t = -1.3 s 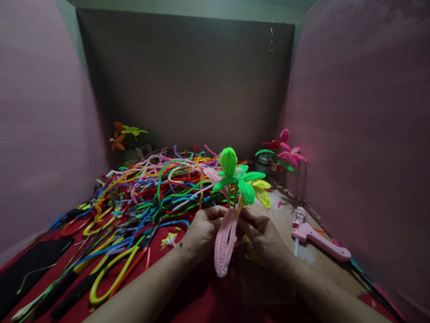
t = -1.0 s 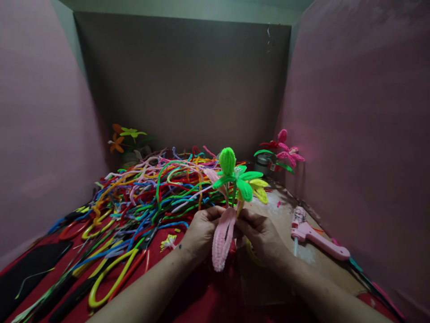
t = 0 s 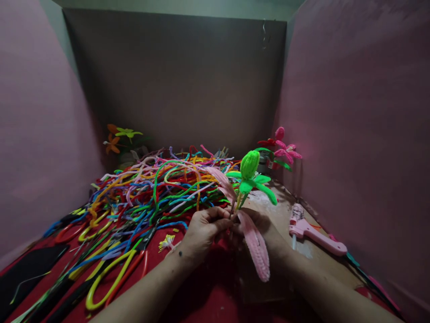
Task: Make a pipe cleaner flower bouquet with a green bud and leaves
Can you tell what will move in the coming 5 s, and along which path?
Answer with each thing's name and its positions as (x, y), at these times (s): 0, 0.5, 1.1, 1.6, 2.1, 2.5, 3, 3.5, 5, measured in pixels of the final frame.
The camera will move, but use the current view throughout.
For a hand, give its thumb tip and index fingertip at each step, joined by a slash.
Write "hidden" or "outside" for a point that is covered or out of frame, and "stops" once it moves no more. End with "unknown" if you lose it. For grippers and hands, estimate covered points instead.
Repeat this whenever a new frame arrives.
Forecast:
yellow pipe cleaner flower with pink leaf: (257, 181) (258, 178) (268, 192) (265, 191) (272, 192) (263, 180) (259, 180) (383, 144) (222, 181)
green pipe cleaner flower with pink leaf: (251, 182) (236, 168) (223, 167) (228, 170) (233, 169) (226, 169) (246, 175) (263, 180) (267, 185)
green pipe cleaner bud with pink leaf: (249, 164) (227, 150) (210, 154) (214, 158) (218, 158) (213, 158) (237, 163) (257, 168) (277, 181)
left hand: (237, 221)/(231, 223) (231, 215)/(227, 217) (230, 212)/(226, 215) (233, 218)/(231, 219) (232, 218)/(226, 220) (233, 222)/(226, 221) unknown
right hand: (228, 225)/(230, 225) (233, 220)/(231, 214) (230, 220)/(228, 224) (229, 224)/(226, 222) (232, 221)/(230, 232) (230, 222)/(231, 228) (229, 224)/(229, 228) (300, 177)/(297, 174) (241, 215)/(241, 228)

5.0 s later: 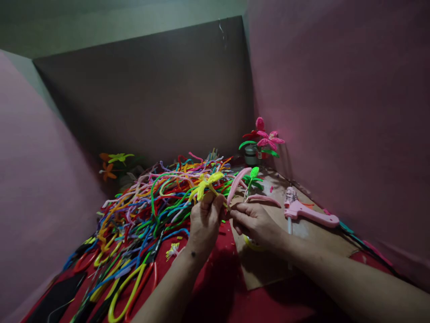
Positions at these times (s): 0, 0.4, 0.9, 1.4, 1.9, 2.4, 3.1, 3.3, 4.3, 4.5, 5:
yellow pipe cleaner flower with pink leaf: (206, 184) (216, 183) (219, 180) (286, 137) (289, 140) (287, 142) (299, 165) (329, 162) (290, 165) (284, 162) (263, 168)
green pipe cleaner flower with pink leaf: (252, 180) (252, 180) (252, 180) (252, 180) (252, 180) (251, 162) (249, 145) (280, 127) (235, 153) (240, 153) (227, 162)
green pipe cleaner bud with pink leaf: (255, 172) (255, 172) (255, 172) (257, 171) (256, 171) (247, 153) (222, 136) (240, 156) (259, 176) stops
left hand: (225, 198)/(225, 210) (229, 201)/(228, 213) (232, 198)/(228, 211) (244, 198)/(245, 200) (250, 202)/(247, 205) (250, 189)/(243, 195) (247, 176)/(237, 184) (255, 192)/(246, 198) (250, 182)/(246, 192) (257, 200)/(249, 214) (239, 192)/(237, 195)
right hand: (229, 211)/(232, 224) (239, 223)/(236, 232) (234, 218)/(236, 229) (266, 171)/(265, 171) (268, 169)/(266, 169) (263, 172)/(261, 174) (250, 184)/(247, 182) (265, 170)/(262, 169) (246, 187)/(245, 192) (248, 187)/(247, 192) (246, 195)/(251, 206)

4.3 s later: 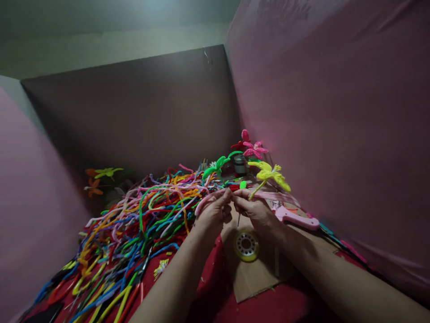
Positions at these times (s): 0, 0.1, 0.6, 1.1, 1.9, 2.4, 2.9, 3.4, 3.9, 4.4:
yellow pipe cleaner flower with pink leaf: (270, 174) (265, 172) (247, 178) (261, 185) (267, 177) (246, 177) (240, 173) (253, 151) (281, 144) (273, 149)
green pipe cleaner flower with pink leaf: (218, 166) (222, 166) (210, 175) (201, 192) (212, 176) (218, 183) (211, 184) (226, 161) (249, 145) (248, 149)
green pipe cleaner bud with pink leaf: (243, 185) (243, 185) (243, 185) (243, 185) (243, 185) (243, 185) (243, 185) (242, 180) (241, 175) (221, 191)
left hand: (235, 192)/(232, 202) (242, 209)/(236, 224) (226, 202)/(224, 205) (228, 203)/(226, 210) (232, 198)/(233, 206) (235, 209)/(232, 212) (233, 209)/(236, 215) (235, 196)/(235, 194) (235, 202)/(235, 207) (205, 237)/(201, 246)
right hand: (232, 197)/(231, 202) (234, 197)/(234, 201) (232, 205)/(237, 215) (233, 199)/(233, 209) (231, 199)/(234, 207) (222, 223)/(229, 222) (229, 220)/(230, 221) (240, 186)/(238, 189) (254, 171)/(255, 174) (250, 177)/(253, 177)

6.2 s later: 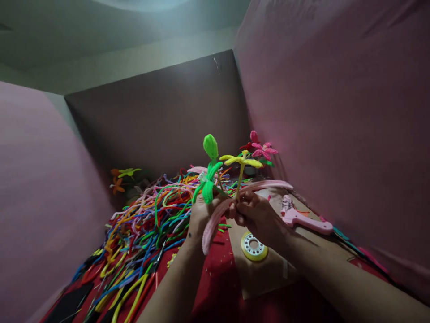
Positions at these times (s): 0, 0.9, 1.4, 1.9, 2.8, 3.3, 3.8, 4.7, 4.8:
yellow pipe cleaner flower with pink leaf: (242, 161) (235, 163) (224, 165) (222, 165) (220, 166) (221, 165) (232, 167) (219, 174) (215, 170)
green pipe cleaner flower with pink leaf: (208, 181) (216, 183) (222, 183) (212, 193) (212, 179) (220, 180) (208, 180) (194, 197) (188, 194)
green pipe cleaner bud with pink leaf: hidden (242, 155) (230, 155) (213, 163) (214, 158) (228, 155) (221, 157) (204, 169) (199, 166)
right hand: (235, 204)/(239, 203) (236, 203)/(239, 198) (235, 202)/(232, 198) (233, 206)/(228, 199) (227, 211)/(225, 211) (229, 215)/(225, 218) (228, 219)/(226, 222) (223, 231)/(223, 235) (224, 228)/(223, 232)

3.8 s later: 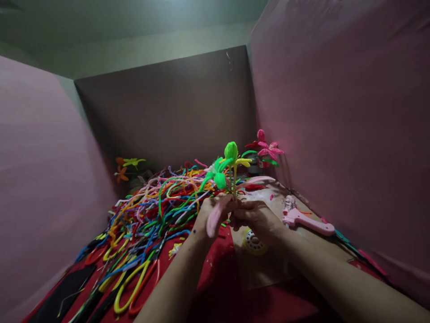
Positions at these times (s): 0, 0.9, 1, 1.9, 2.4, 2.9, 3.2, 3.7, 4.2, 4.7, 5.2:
yellow pipe cleaner flower with pink leaf: (241, 162) (227, 168) (223, 165) (210, 172) (210, 179) (213, 183) (215, 186) (219, 184) (222, 185) (221, 185) (227, 196)
green pipe cleaner flower with pink leaf: (216, 173) (201, 188) (195, 185) (182, 185) (183, 190) (189, 189) (192, 189) (195, 186) (200, 183) (199, 185) (216, 187)
green pipe cleaner bud with pink leaf: (231, 152) (214, 161) (210, 157) (194, 163) (193, 172) (200, 174) (203, 175) (208, 171) (213, 171) (212, 171) (225, 180)
yellow tape roll: (255, 241) (255, 241) (255, 241) (249, 233) (230, 219) (230, 225) (234, 227) (238, 227) (237, 241) hidden hidden
left hand: (240, 204)/(235, 214) (234, 214)/(231, 225) (227, 212)/(225, 221) (216, 211)/(217, 212) (216, 213)/(216, 213) (219, 215)/(221, 220) (220, 217)/(221, 221) (220, 220)/(218, 220) (223, 222)/(221, 220) (224, 221)/(222, 220) (230, 224)/(228, 228)
right hand: (233, 212)/(230, 215) (228, 224)/(227, 227) (229, 221)/(227, 225) (255, 243)/(249, 233) (234, 227)/(232, 217) (236, 232)/(225, 219) (227, 233)/(222, 222) (236, 240)/(224, 238) (221, 233)/(224, 234) (227, 223)/(229, 231) (221, 220)/(226, 232)

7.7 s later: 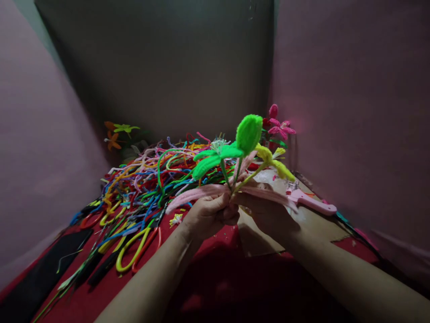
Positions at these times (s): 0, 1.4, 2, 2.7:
yellow pipe cleaner flower with pink leaf: (272, 160) (270, 164) (271, 165) (253, 157)
green pipe cleaner flower with pink leaf: (216, 155) (236, 144) (238, 150) (267, 143)
left hand: (232, 196)/(227, 209) (233, 193)/(231, 205) (233, 191)/(233, 201) (237, 192)/(236, 202)

